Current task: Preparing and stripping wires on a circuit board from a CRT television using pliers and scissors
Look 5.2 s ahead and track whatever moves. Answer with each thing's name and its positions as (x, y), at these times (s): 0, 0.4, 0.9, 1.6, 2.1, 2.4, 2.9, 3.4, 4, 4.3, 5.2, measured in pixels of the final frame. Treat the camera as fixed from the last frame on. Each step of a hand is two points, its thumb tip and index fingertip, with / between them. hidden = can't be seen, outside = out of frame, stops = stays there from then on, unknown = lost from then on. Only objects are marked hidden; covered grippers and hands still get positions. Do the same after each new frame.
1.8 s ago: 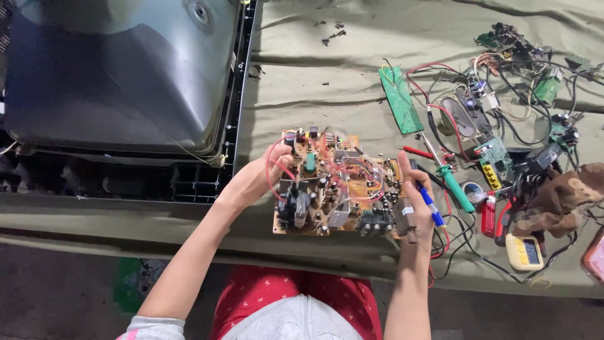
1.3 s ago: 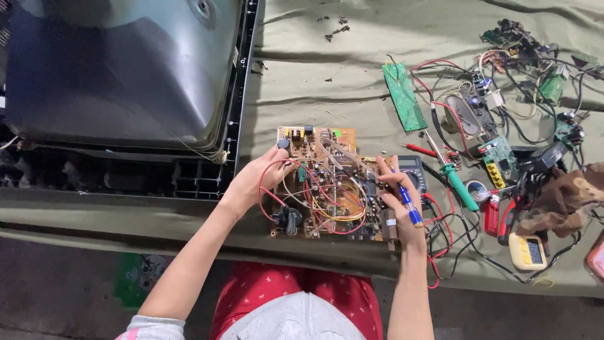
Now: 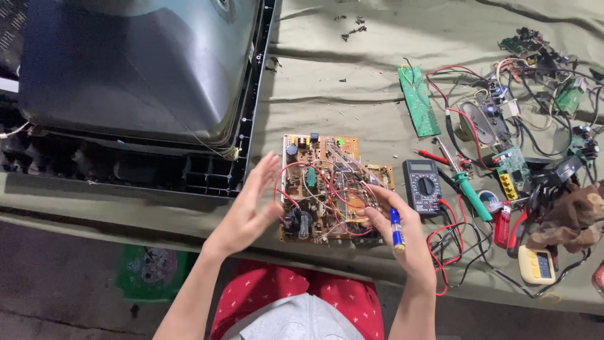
blue screwdriver: (396, 228) (368, 253) (392, 252) (393, 254) (411, 289) (454, 272) (419, 265) (463, 296) (375, 243) (365, 244) (334, 236)
thick red wire: (295, 165) (295, 165) (309, 199) (274, 194) (297, 164) (297, 164) (297, 164) (297, 164) (297, 164) (304, 167) (288, 173)
left hand: (284, 205)/(273, 154) (338, 227)/(334, 152) (306, 194)/(310, 182) (267, 203)/(274, 174) (299, 220)/(305, 202) (336, 275)/(351, 269) (356, 265)/(374, 249) (328, 255)/(339, 250) (285, 228)/(290, 222) (286, 206)/(295, 191) (296, 174)/(299, 170)
right hand: (367, 211)/(367, 187) (343, 231)/(340, 212) (369, 225)/(380, 214) (382, 240)/(389, 222) (412, 260)/(424, 277) (442, 253)/(467, 261) (429, 269)/(417, 262) (435, 290)/(453, 292) (355, 223)/(382, 232) (352, 219)/(374, 232) (333, 216)/(342, 224)

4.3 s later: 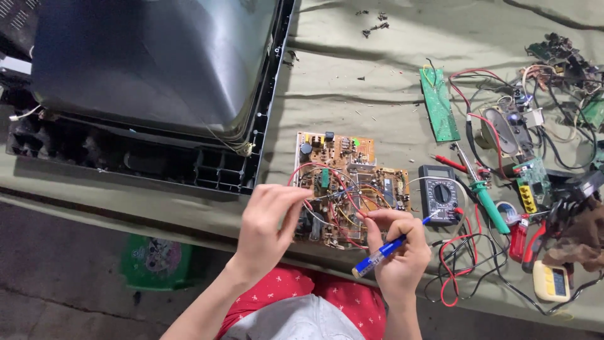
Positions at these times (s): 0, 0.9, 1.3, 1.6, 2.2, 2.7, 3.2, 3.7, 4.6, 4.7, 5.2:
blue screwdriver: (383, 253) (351, 241) (361, 234) (354, 221) (486, 314) (474, 200) (445, 156) stops
brown camouflage cloth: (579, 236) (579, 236) (579, 236) (579, 236) (579, 236) (579, 236) (579, 236) outside outside outside outside
thick red wire: (319, 166) (301, 171) (286, 150) (304, 171) (307, 228) (321, 282) (357, 244) (346, 239) stops
left hand: (300, 207)/(311, 192) (310, 173)/(313, 169) (274, 155)/(267, 156) (295, 171)/(283, 175) (295, 216)/(305, 192) (338, 288)/(313, 264) (354, 250)/(352, 263) (344, 243)/(356, 257) (339, 246)/(350, 263) (341, 246)/(350, 262) (340, 245)/(353, 258)
right hand: (366, 223)/(390, 240) (346, 219)/(355, 228) (348, 211)/(366, 224) (345, 203)/(355, 211) (467, 263)/(495, 279) (472, 209)/(478, 197) (483, 197)/(509, 178) (560, 224)/(578, 231) outside (594, 245)/outside outside

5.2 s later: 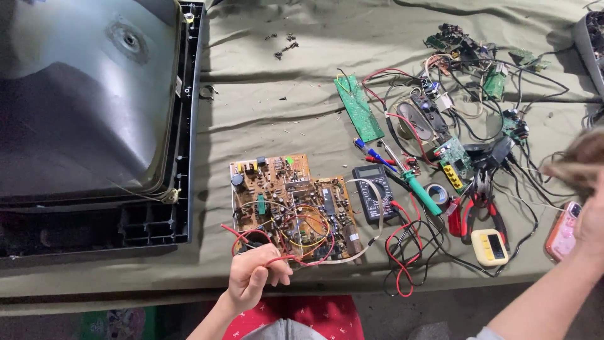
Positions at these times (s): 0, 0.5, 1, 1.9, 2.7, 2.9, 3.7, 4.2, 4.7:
brown camouflage cloth: (580, 162) (475, 164) stops
red and black pliers: (482, 203) (482, 203) (485, 210) (526, 168) (347, 280) (321, 289) (315, 296) (294, 275) (304, 284)
thick red wire: (278, 260) (285, 261) (284, 261) (279, 256) (275, 264) (272, 276) (260, 293) (251, 290) (271, 285)
left hand: (264, 268)/(288, 275) (278, 268)/(292, 262) (276, 268)/(291, 266) (273, 262)/(284, 256) (256, 282)/(281, 264) (258, 285)/(272, 265) (283, 319)/(284, 288) (279, 290)/(268, 277) (273, 303)/(287, 267)
right hand: (603, 168)/(566, 170) (462, 220)/(481, 226) (470, 216)/(481, 219) (545, 192)/(535, 184) (352, 310)/(320, 264) (323, 330)/(315, 326) (325, 328)/(306, 301) (296, 296)/(297, 287) (282, 332)/(291, 277)

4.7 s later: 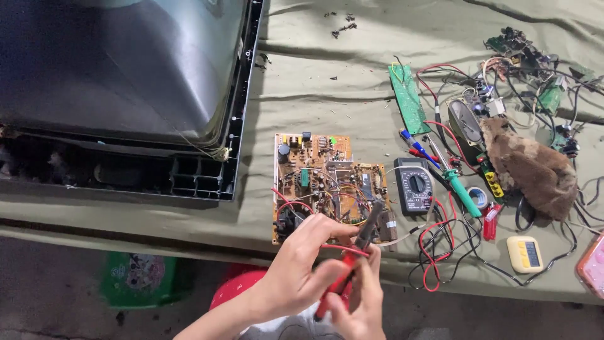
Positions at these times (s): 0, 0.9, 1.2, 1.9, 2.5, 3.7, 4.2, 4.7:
red and black pliers: (351, 257) (363, 269) (366, 268) (366, 266) (366, 270) (365, 268) (363, 261) (355, 273)
thick red wire: (340, 247) (351, 240) (351, 241) (353, 238) (357, 243) (357, 243) (346, 235) (339, 232)
left hand: (342, 264)/(356, 233) (341, 240)/(340, 253) (339, 240)/(338, 252) (343, 237)/(345, 241) (348, 244)/(352, 250) (345, 252)/(349, 244) (326, 239)/(336, 239) (325, 242)/(331, 233)
right hand: (328, 297)/(339, 249) (374, 323)/(355, 307) (380, 320)/(361, 309) (379, 306)/(363, 298) (361, 297)/(350, 260) (353, 281)/(355, 268) (358, 275)/(341, 264) (343, 312)/(330, 292)

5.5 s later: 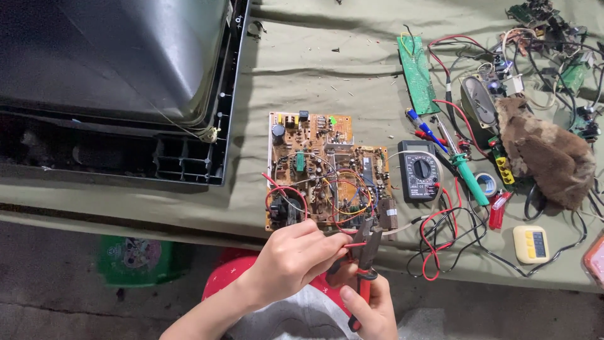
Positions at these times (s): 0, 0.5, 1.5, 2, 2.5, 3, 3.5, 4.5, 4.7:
red and black pliers: (361, 265) (356, 270) (350, 268) (347, 263) (343, 260) (348, 251) (346, 245) (353, 260) (350, 260)
thick red wire: (352, 246) (347, 249) (341, 260) (329, 267) (322, 262) (324, 256) (333, 259) (342, 237) (341, 237)
left hand: (342, 250)/(346, 238) (332, 255)/(343, 247) (329, 257)/(307, 278) (317, 261)/(292, 276) (318, 259)/(319, 257) (314, 250)/(318, 256) (313, 243)/(316, 246) (335, 241)/(337, 232) (332, 250)/(338, 232)
right hand: (346, 295)/(347, 272) (334, 292)/(337, 301) (326, 267)/(339, 259) (330, 249)/(351, 251) (326, 251)/(353, 257) (337, 233)/(364, 240) (332, 239)/(359, 241) (348, 283)/(335, 260) (349, 285)/(334, 269)

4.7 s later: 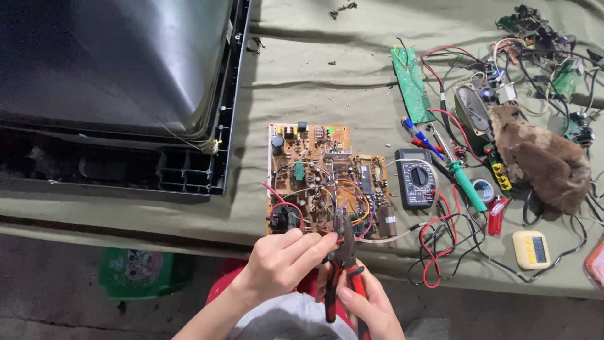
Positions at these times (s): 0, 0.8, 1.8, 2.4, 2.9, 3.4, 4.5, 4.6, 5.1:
red and black pliers: (346, 263) (346, 282) (360, 287) (347, 273) (348, 267) (349, 266) (353, 277) (353, 278) (360, 276)
thick red wire: (336, 241) (338, 258) (341, 277) (324, 271) (333, 271) (336, 265) (342, 252) (342, 253) (339, 258)
left hand: (327, 254)/(332, 236) (326, 267)/(334, 254) (331, 283)/(332, 281) (315, 269)/(306, 274) (317, 261)/(310, 268) (322, 263)/(319, 262) (334, 258)/(334, 252) (336, 257)/(335, 253) (333, 264)/(326, 261)
right hand: (346, 289)/(330, 273) (341, 301)/(329, 266) (335, 297)/(340, 275) (329, 263)/(348, 264) (336, 251)/(355, 261) (333, 256)/(356, 269) (342, 288)/(333, 276) (343, 288)/(332, 275) (347, 293)/(344, 266)

